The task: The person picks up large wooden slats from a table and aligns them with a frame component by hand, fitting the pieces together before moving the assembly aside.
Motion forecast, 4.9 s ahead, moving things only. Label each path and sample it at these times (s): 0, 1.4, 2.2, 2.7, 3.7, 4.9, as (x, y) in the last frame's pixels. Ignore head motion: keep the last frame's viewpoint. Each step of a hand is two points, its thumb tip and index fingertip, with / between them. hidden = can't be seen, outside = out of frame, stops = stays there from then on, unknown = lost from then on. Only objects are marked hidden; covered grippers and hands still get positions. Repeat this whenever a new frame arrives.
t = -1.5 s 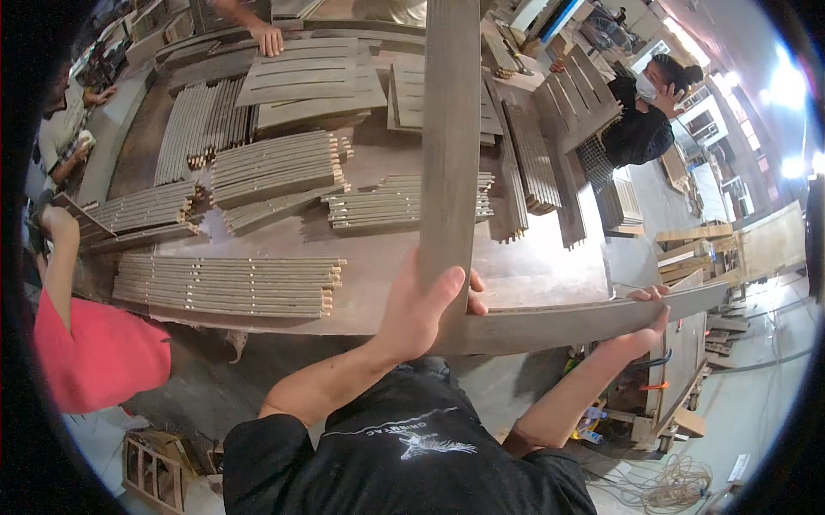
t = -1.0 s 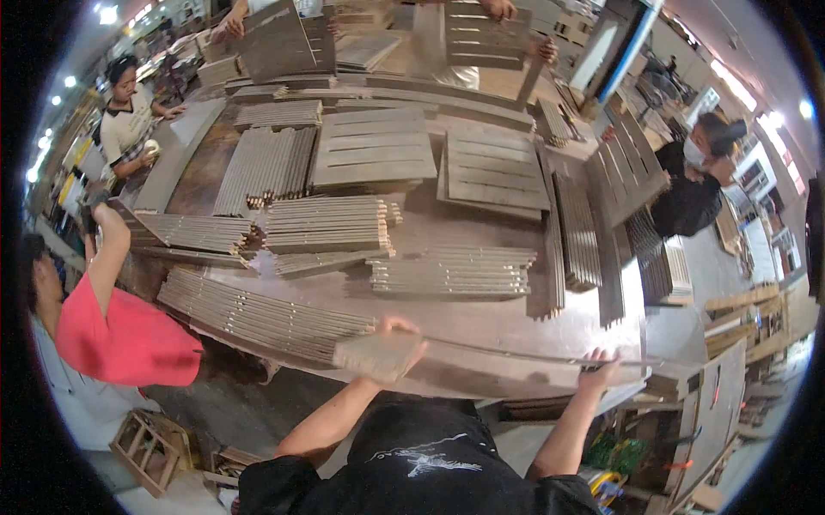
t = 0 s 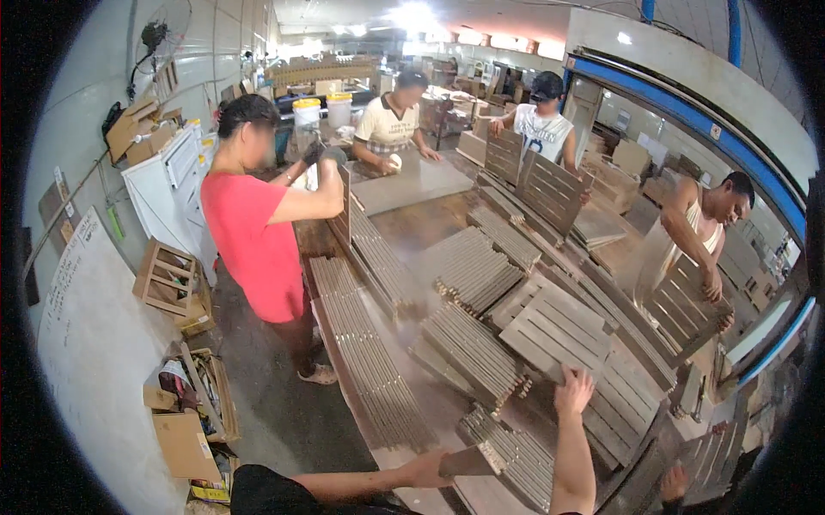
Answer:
short wide wooden frame board: (464, 463) (463, 444) (457, 435) (455, 440) (427, 453) (479, 422)
slotted wooden panel: (557, 335) outside outside outside outside (516, 507)
narrow doweled wooden slat: (533, 457) (533, 457) (533, 457) (533, 457) (533, 457) outside
left hand: (453, 480)/(452, 453) (441, 466)/(457, 458) (442, 469)/(457, 462) (437, 467)/(447, 462) (443, 478)/(443, 421) (492, 415)/(491, 399)
right hand: (563, 387)/(567, 367) outside outside outside (562, 514)/(570, 509) unknown

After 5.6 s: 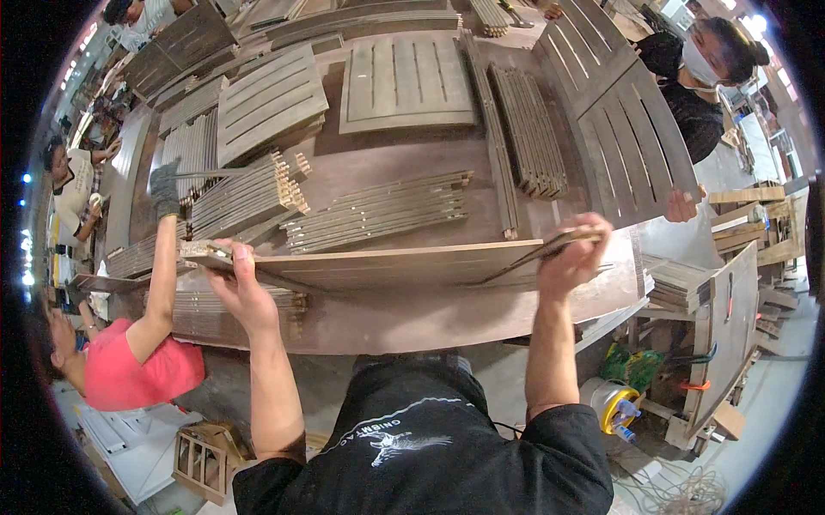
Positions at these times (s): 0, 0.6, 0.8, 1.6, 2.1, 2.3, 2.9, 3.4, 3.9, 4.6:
short wide wooden frame board: (239, 267) (230, 257) (228, 284) (237, 326) (235, 314) (237, 308) (241, 321) (230, 310) (225, 290) (237, 306)
long wooden frame rail: (464, 283) (484, 277) (454, 288) (426, 300) (404, 308) (433, 300) (446, 310) (471, 295) (441, 284) (445, 304)
slotted wooden panel: (393, 268) (398, 258) (386, 282) (368, 315) (347, 311) (348, 302) (377, 307) (385, 295) (383, 285) (353, 308)
narrow doweled wooden slat: (535, 255) (524, 249) (528, 273) (524, 294) (509, 296) (510, 286) (538, 300) (533, 290) (538, 272) (536, 284)
left hand: (237, 248)/(228, 240) (230, 243)/(227, 235) (245, 271)/(233, 264) (254, 312)/(236, 298) (263, 301)/(241, 290) (260, 289)/(236, 286) (265, 315)/(246, 300) (250, 301)/(239, 286) (244, 280)/(230, 265) (259, 294)/(236, 286)
right hand: (585, 242)/(583, 215) (551, 257)/(562, 209) (563, 278)/(529, 247) (511, 169)/(516, 163) (550, 109)/(548, 90) (525, 75)/(511, 26) (562, 160)/(563, 158) (523, 204)/(523, 202) (513, 206)/(517, 207) (533, 99)/(525, 47)

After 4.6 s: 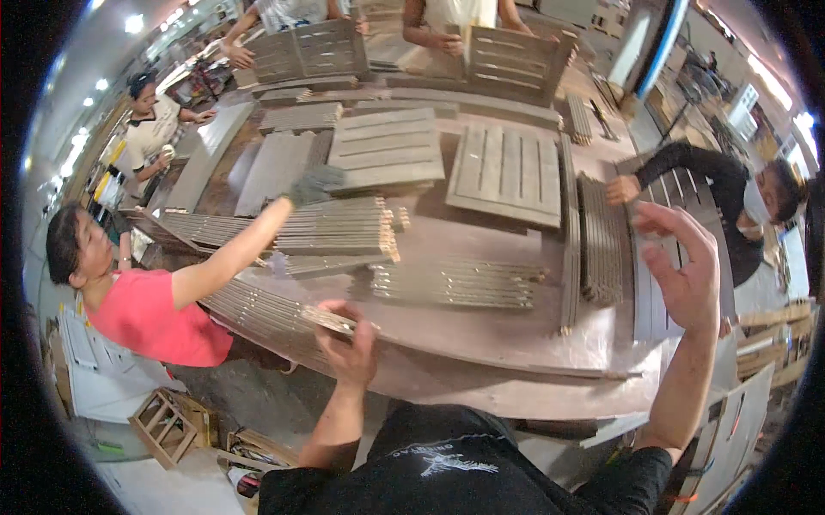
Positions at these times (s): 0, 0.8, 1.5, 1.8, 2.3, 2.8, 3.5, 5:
short wide wooden frame board: (335, 323) (383, 337) (378, 310) (365, 326) (412, 353) (456, 388) (469, 390) (379, 344)
long wooden frame rail: (522, 372) (510, 381) (499, 389) (496, 419) (600, 395) (609, 393) (613, 394) (563, 402)
slotted wooden panel: (445, 358) (460, 357) (474, 356) (470, 374) (494, 357) (516, 372) (523, 373) (499, 377)
narrow doweled wooden slat: (586, 373) (575, 376) (563, 379) (566, 408) (597, 356) (598, 355) (599, 355) (588, 385)
slotted wooden panel: hidden (395, 143) (482, 76) (763, 236) (714, 382) (652, 376) (653, 370) (625, 358)
left hand: (362, 320)/(341, 306) (411, 328)/(370, 310) (404, 308)/(371, 288) (393, 315)/(329, 296) (579, 363)/(575, 338) (605, 367)/(593, 352) (603, 369)/(595, 351) (609, 372)/(594, 351)
right hand: (641, 243)/(641, 203) (415, 197)/(407, 164) (594, 97)/(608, 81) unknown

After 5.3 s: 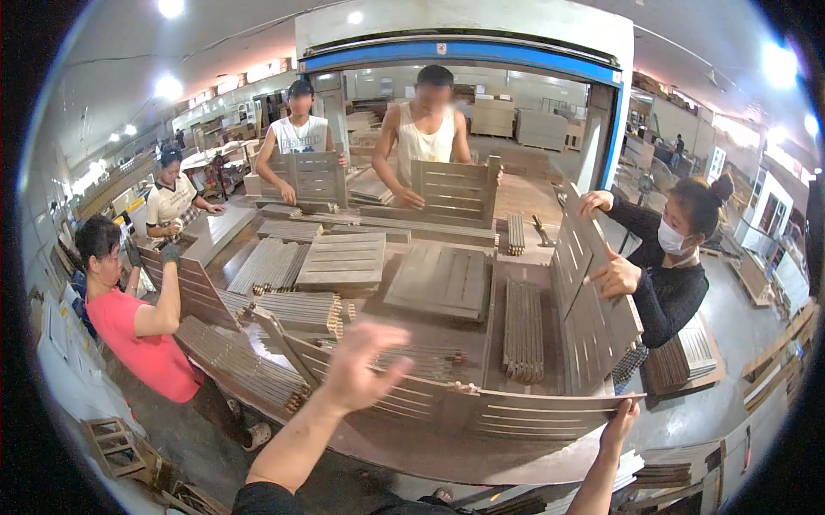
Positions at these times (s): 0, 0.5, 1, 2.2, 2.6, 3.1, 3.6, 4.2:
short wide wooden frame board: (286, 346) (293, 357) (324, 359) (287, 363) (275, 342) (288, 355) (272, 364) (265, 359)
long wooden frame rail: (451, 438) (446, 433) (441, 424) (430, 445) hidden hidden hidden hidden
slotted wooden panel: (380, 390) (377, 391) (392, 392) (379, 412) (318, 366) (323, 361) (328, 355) (327, 354)
narrow doweled wooden slat: (454, 412) (469, 413) (473, 409) (464, 428) (371, 369) hidden hidden hidden
slotted wooden panel: (544, 417) (568, 418) (581, 417) (580, 426) (407, 363) (406, 337) (406, 314) hidden
left hand: (404, 361)/(396, 344) (261, 341)/(287, 337) (289, 345)/(315, 348) (268, 324)/(313, 351) (291, 350)/(284, 333) (305, 360)/(291, 338) (301, 370)/(284, 347) (290, 363)/(276, 346)
right hand: (631, 399)/(621, 399) (653, 396)/(646, 384) (659, 394)/(655, 382) (654, 402)/(636, 389) (734, 303)/(734, 284) (337, 256)/(343, 251) (414, 271)/(421, 270) (496, 335)/(506, 323)

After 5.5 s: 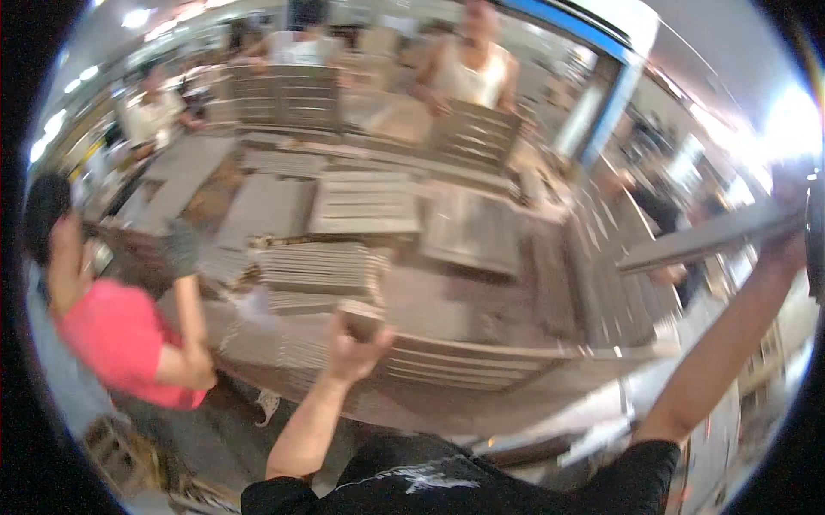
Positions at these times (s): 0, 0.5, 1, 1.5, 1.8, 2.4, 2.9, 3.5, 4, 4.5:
short wide wooden frame board: (361, 324) (363, 337) (369, 343) (368, 344) (371, 344) (369, 339) (368, 341) hidden hidden hidden
long wooden frame rail: hidden (519, 389) (501, 390) (507, 387) (502, 388) (500, 386) (525, 383) (535, 391) (541, 397) (536, 388)
slotted wooden panel: (451, 364) (461, 363) (453, 363) (460, 365) (453, 364) (450, 362) (455, 360) (461, 372) (484, 365) (489, 360)
narrow doweled wooden slat: (548, 371) (550, 364) (541, 370) (551, 373) (541, 375) (536, 371) (554, 366) (548, 372) (561, 369) (563, 361)
slotted wooden panel: (612, 364) (609, 361) (595, 363) (594, 365) (582, 369) (577, 367) (591, 364) (615, 360) stops
long particleboard frame rail: (715, 236) (668, 212) (536, 329) (520, 337) (522, 337) (514, 333) (515, 337) (566, 340) (590, 326) (575, 327)
left hand: (394, 331)/(376, 306) (335, 306)/(347, 317) (349, 286)/(365, 302) (359, 298)/(361, 314) (362, 297)/(365, 312) (365, 289)/(365, 306) (365, 286)/(381, 297) (534, 356)/(537, 330) (556, 342)/(557, 320) (551, 343)/(553, 319)

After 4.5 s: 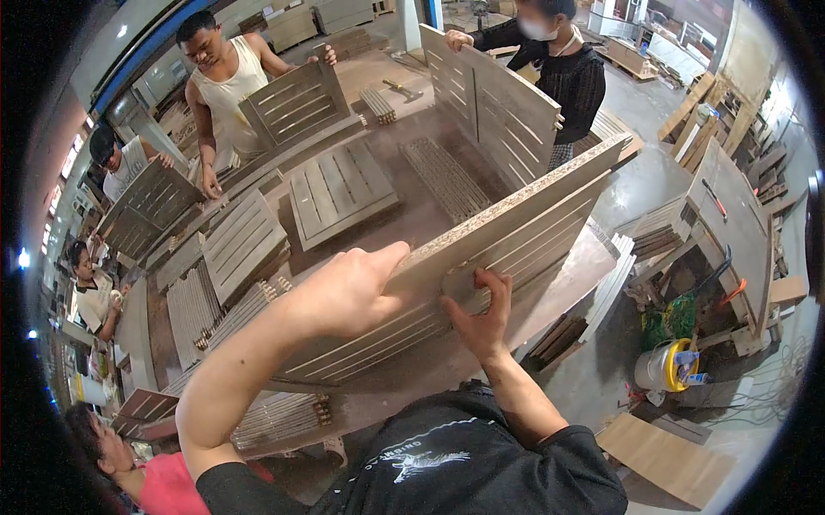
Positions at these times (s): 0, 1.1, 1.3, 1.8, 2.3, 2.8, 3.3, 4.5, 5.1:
long wooden frame rail: (445, 341) (457, 352) (444, 346) (428, 345) (438, 348) (443, 351) (458, 346) (540, 272) (380, 358)
slotted wooden panel: (367, 345) (369, 355) (366, 355) (361, 360) (364, 356) (369, 356) (377, 350) (415, 338) (342, 372)
narrow doweled wooden slat: (462, 294) (461, 317) (454, 304) (425, 315) (448, 302) (456, 310) (460, 309) (420, 300) (342, 332)
slotted wooden panel: (535, 251) (539, 256) (512, 267) (485, 289) (501, 275) (551, 247) (528, 256) (470, 99) (311, 242)
long particleboard frame rail: (432, 260) (449, 264) (440, 254) (426, 273) (431, 253) (434, 262) (456, 247) (298, 299) (290, 289)
left hand: (408, 298)/(397, 269) (415, 307)/(400, 281) (417, 294)/(400, 268) (422, 302)/(401, 277) (423, 287)/(403, 260) (424, 298)/(410, 264) (456, 277)/(444, 245) (301, 331)/(290, 297) (304, 299)/(286, 284)
right hand: (449, 300)/(476, 271) (456, 308)/(480, 283) (530, 213)/(542, 178) (376, 186)/(402, 128) (401, 153)/(428, 104) (388, 209)/(408, 157) (532, 286)/(537, 273) (601, 203)/(589, 180) (359, 408)/(354, 391)

